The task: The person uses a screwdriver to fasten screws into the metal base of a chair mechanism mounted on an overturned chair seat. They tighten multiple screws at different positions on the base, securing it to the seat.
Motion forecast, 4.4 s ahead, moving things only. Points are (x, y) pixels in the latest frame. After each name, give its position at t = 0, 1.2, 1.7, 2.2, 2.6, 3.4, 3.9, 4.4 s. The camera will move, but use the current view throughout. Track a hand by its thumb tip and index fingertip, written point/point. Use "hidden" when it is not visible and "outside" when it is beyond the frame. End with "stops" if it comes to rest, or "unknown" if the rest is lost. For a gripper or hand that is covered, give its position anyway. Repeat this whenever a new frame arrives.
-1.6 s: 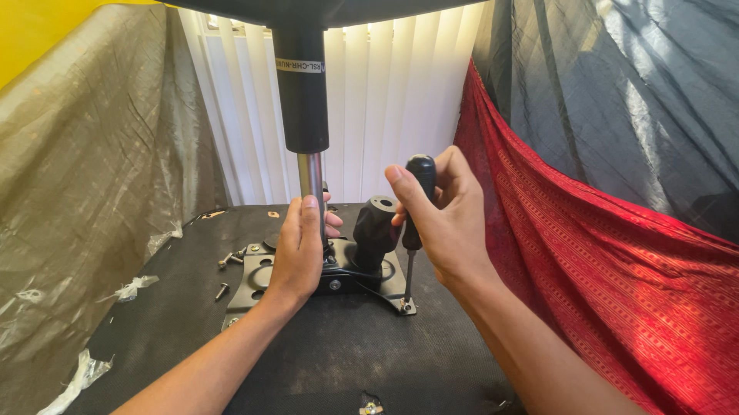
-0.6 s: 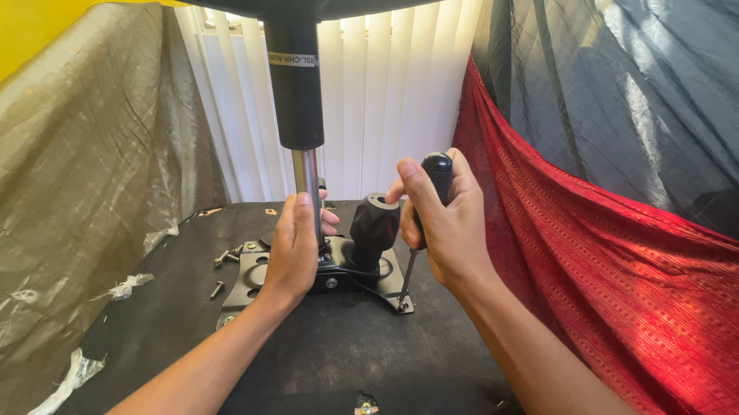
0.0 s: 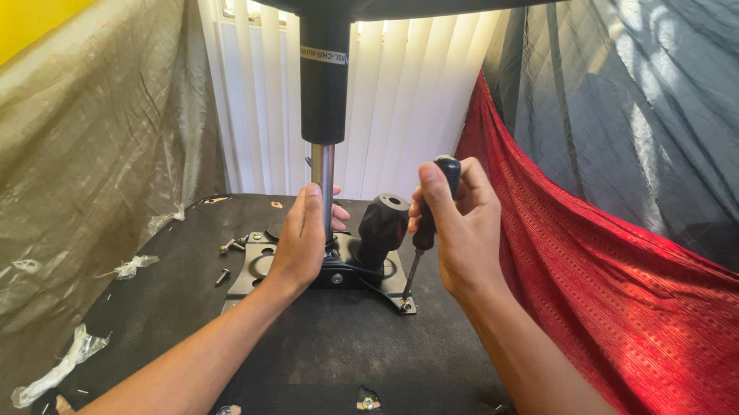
black-handled screwdriver: (425, 231) (436, 240) (442, 234) (440, 231) (435, 229) (432, 230) (435, 228) (441, 231)
left hand: (311, 187)/(338, 192) (393, 262)/(393, 255) (397, 304)/(399, 298) (396, 302)/(400, 298) (396, 301)/(400, 296) (399, 302)/(404, 296) (404, 286)/(409, 281) (404, 287)/(413, 282)
right hand: (430, 166)/(436, 183) (484, 145)/(455, 211) (492, 139)/(456, 202) (486, 136)/(443, 188) (473, 151)/(435, 175) (448, 164)/(436, 174) (477, 155)/(435, 170) (447, 160)/(457, 175)

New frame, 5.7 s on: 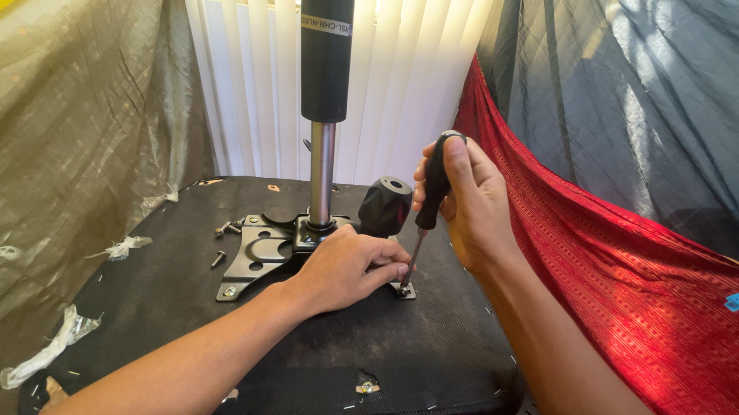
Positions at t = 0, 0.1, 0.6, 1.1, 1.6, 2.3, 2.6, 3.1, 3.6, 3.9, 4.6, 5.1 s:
right hand: (456, 141)/(429, 153) (438, 140)/(455, 153) (475, 135)/(427, 160) (494, 141)/(441, 159) (477, 143)/(433, 155) (477, 143)/(424, 159) (450, 145)/(453, 163) (475, 142)/(428, 159) (430, 149)/(438, 164) (477, 137)/(430, 156) (468, 139)/(426, 160) (485, 139)/(437, 147)

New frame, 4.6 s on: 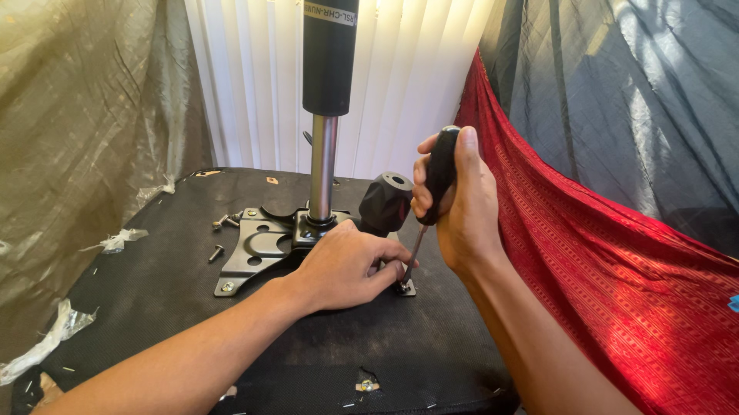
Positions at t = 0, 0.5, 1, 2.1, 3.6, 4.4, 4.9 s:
left hand: (400, 270)/(409, 268) (401, 272)/(408, 268) (405, 279)/(407, 273) (408, 284)/(403, 276) (406, 280)/(399, 274) (417, 274)/(400, 272) (417, 275)/(403, 274)
right hand: (473, 133)/(429, 154) (490, 132)/(440, 141) (421, 139)/(441, 156) (462, 125)/(416, 141) (462, 122)/(409, 147) (390, 137)/(421, 158) (454, 136)/(404, 161)

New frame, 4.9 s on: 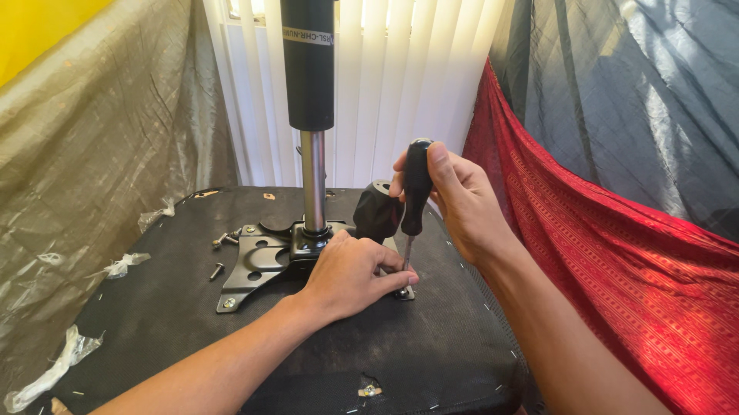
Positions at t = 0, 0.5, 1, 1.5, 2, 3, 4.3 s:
black-handled screwdriver: (413, 214) (418, 210) (420, 213) (420, 210) (423, 211) (432, 215) (429, 213)
left hand: (417, 281)/(405, 280) (423, 252)/(423, 248) (415, 259)/(426, 249) (412, 256)/(430, 242) (415, 256)/(433, 249) (416, 262)/(428, 259) (416, 259)/(431, 259)
right hand: (440, 143)/(396, 169) (398, 143)/(406, 149) (394, 162)/(431, 152) (410, 154)/(416, 158) (445, 127)/(400, 132) (413, 151)/(452, 152) (426, 148)/(417, 147)

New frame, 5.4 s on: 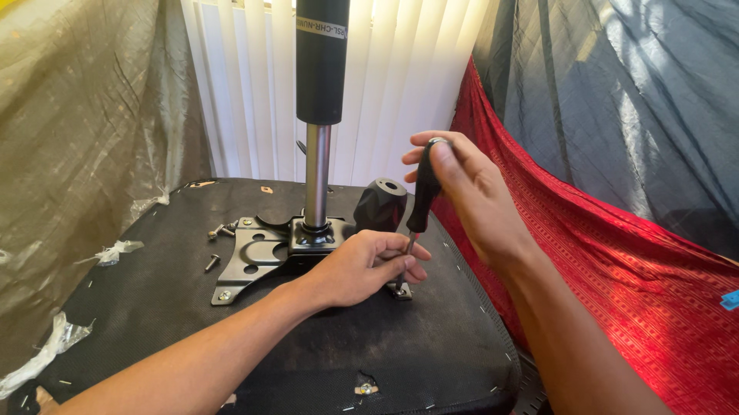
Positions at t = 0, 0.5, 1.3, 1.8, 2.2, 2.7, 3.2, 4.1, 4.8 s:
black-handled screwdriver: (420, 212) (424, 216) (421, 214) (418, 212) (420, 216) (420, 218) (420, 218) (423, 221) (469, 183)
silver screw: (400, 290) (400, 293) (398, 292) (401, 291) (399, 292) (400, 293) (398, 294) (403, 296) (362, 335)
left hand: (414, 261)/(427, 260) (418, 264)/(430, 264) (416, 266)/(425, 266) (416, 264)/(426, 265) (417, 266)/(429, 266) (417, 267)/(430, 268) (415, 266)/(433, 260) (420, 271)/(437, 265) (384, 228)/(383, 232)
right hand: (440, 150)/(416, 145) (410, 157)/(441, 159) (445, 148)/(413, 154) (425, 152)/(415, 157) (414, 153)/(426, 163) (406, 142)/(418, 169) (451, 110)/(417, 167) (437, 127)/(424, 166) (434, 165)/(453, 189)

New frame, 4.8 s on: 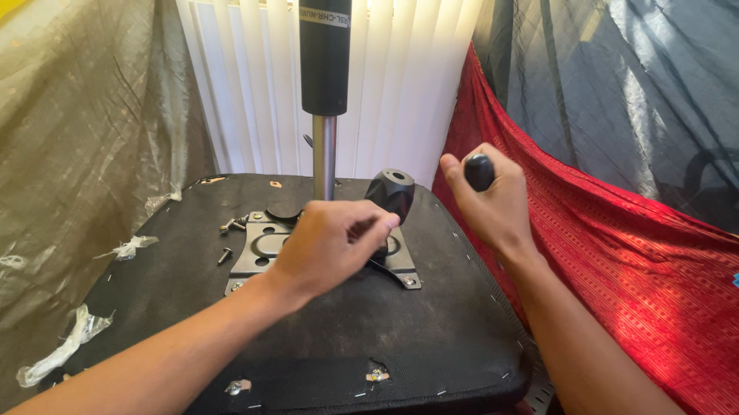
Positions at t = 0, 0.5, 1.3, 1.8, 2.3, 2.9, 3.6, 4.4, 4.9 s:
black-handled screwdriver: (479, 173) (456, 213) (470, 253) (437, 203) (431, 203) (445, 221) (454, 249) (487, 276) (491, 291)
black chair seat with metal mechanism and gas lift: (321, 267) (325, 270) (301, 270) (307, 268) (313, 266) (310, 266) (298, 267) stops
left hand: (393, 222)/(392, 226) (211, 234)/(163, 215) (205, 207)/(193, 189) (216, 198)/(202, 182) (173, 245)/(123, 221) (178, 226)/(150, 203) (170, 200)/(142, 172) (190, 213)/(148, 180) (205, 210)/(180, 172)
right hand: (443, 156)/(463, 180) (429, 215)/(461, 215) (438, 260)/(481, 282) (411, 212)/(444, 203) (412, 213)/(437, 214) (419, 226)/(454, 232) (427, 251)/(465, 264) (454, 284)/(488, 279) (460, 300)/(497, 278)

